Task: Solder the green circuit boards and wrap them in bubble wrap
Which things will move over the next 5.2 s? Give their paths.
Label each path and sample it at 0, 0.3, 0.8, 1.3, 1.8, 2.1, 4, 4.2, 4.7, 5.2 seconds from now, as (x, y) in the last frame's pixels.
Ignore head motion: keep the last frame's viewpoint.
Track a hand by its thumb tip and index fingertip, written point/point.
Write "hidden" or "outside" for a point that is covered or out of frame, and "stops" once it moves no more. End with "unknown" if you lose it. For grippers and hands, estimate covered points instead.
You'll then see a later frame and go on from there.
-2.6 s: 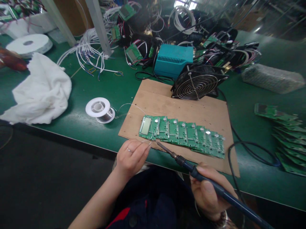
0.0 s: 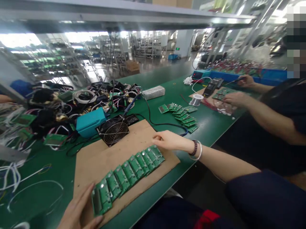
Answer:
blue soldering iron: (127, 109) (127, 109) (127, 109) (127, 109) (127, 109) (127, 109) hidden (115, 152) (111, 152) (110, 144)
bunch of green circuit boards: (127, 177) (127, 173) (128, 177) (129, 170) (133, 169) (131, 169) (134, 167) stops
strand of solder wire: (41, 182) (41, 182) (41, 182) (41, 182) (41, 182) (41, 182) (60, 186) (37, 206) (81, 181) (50, 204)
left hand: (98, 210)/(96, 186) (102, 196)/(101, 174) (114, 193)/(116, 169) (116, 177)/(119, 165) (106, 167)/(116, 153) (98, 175)/(108, 158) (57, 205)/(62, 209) (71, 189)/(70, 196) (92, 173)/(96, 179) (83, 181)/(85, 190)
right hand: (151, 142)/(150, 140) (142, 157)/(141, 136) (133, 163)/(133, 141) (139, 161)/(130, 143) (148, 198)/(136, 199) (151, 180)/(144, 181) unknown

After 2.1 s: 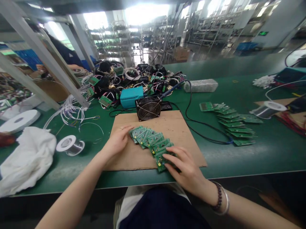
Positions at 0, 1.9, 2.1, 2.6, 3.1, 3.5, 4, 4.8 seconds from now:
blue soldering iron: (167, 94) hidden (155, 117) (151, 116) (149, 112) (140, 106) (138, 110) (130, 126)
strand of solder wire: (94, 124) (103, 131) (93, 132) (119, 131) (97, 136) (100, 136) (101, 134) (106, 145)
left hand: (126, 136)/(135, 128) (100, 140)/(102, 144) (113, 131)/(111, 136) (127, 128)/(128, 135) (118, 133)/(117, 139) (119, 136)/(118, 142) (119, 135)/(119, 141) (131, 141)/(131, 145)

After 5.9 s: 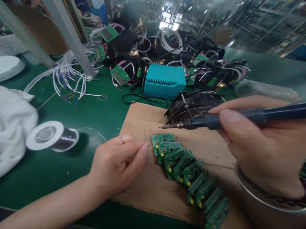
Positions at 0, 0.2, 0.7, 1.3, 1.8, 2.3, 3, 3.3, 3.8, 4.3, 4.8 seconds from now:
blue soldering iron: (222, 121) (219, 123) (210, 122) stops
strand of solder wire: (106, 140) (111, 136) stops
left hand: (142, 147)/(146, 155) (139, 149)/(144, 166) (143, 144)/(145, 159) (141, 143)/(141, 158) (142, 143)/(142, 158) (141, 140)/(144, 145) (145, 143)/(145, 149) (145, 143)/(145, 149) (146, 144)/(146, 150) (146, 144)/(145, 149) (143, 143)/(142, 150)
right hand: (215, 113)/(210, 121) (204, 114)/(201, 122) (192, 118)/(191, 128) (193, 119)/(191, 129) (192, 120)/(191, 129) (192, 119)/(191, 130) (192, 119)/(190, 130) (192, 120)/(191, 129) (192, 121)/(193, 131) (192, 120)/(192, 130) (194, 119)/(195, 129)

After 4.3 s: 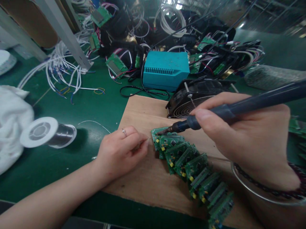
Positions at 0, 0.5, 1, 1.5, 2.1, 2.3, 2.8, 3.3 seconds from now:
right hand: (195, 112)/(194, 123) (197, 111)/(198, 122) (196, 112)/(195, 124) (199, 109)/(198, 120) (201, 108)/(197, 122) (200, 107)/(197, 122) (199, 108)/(196, 122) (203, 107)/(199, 120)

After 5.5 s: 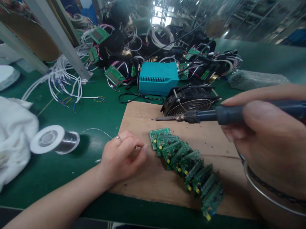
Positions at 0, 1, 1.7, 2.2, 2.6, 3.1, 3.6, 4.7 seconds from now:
blue soldering iron: (229, 115) (219, 136) (219, 136) (219, 136) (219, 136) (220, 136) (219, 137) (224, 137)
strand of solder wire: (111, 137) (118, 141) (117, 141) (118, 140) (118, 141) (118, 141) (118, 140) (118, 143)
left hand: (142, 143)/(141, 151) (150, 150)/(148, 157) (150, 149)/(147, 155) (151, 149)/(148, 153) (151, 148)/(148, 153) (150, 149)/(147, 154) (152, 149)/(148, 153) (151, 153)/(148, 158)
right hand: (242, 104)/(225, 105) (214, 131)/(210, 132) (214, 131)/(210, 132) (214, 131)/(210, 133) (213, 131)/(210, 134) (215, 131)/(211, 133) (214, 132)/(210, 134) (221, 132)/(217, 133)

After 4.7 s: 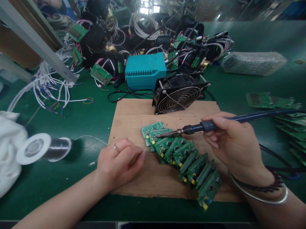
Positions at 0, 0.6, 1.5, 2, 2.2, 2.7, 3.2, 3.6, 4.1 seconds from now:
blue soldering iron: (214, 125) (217, 128) (217, 128) (216, 128) (214, 126) (209, 124) (208, 123) (208, 124) (210, 124)
strand of solder wire: (106, 144) (112, 148) stops
left hand: (141, 151)/(139, 156) (150, 158)/(148, 160) (151, 157)/(149, 158) (151, 159)/(149, 163) (151, 158)/(148, 162) (151, 156)/(150, 158) (151, 157)/(149, 160) stops

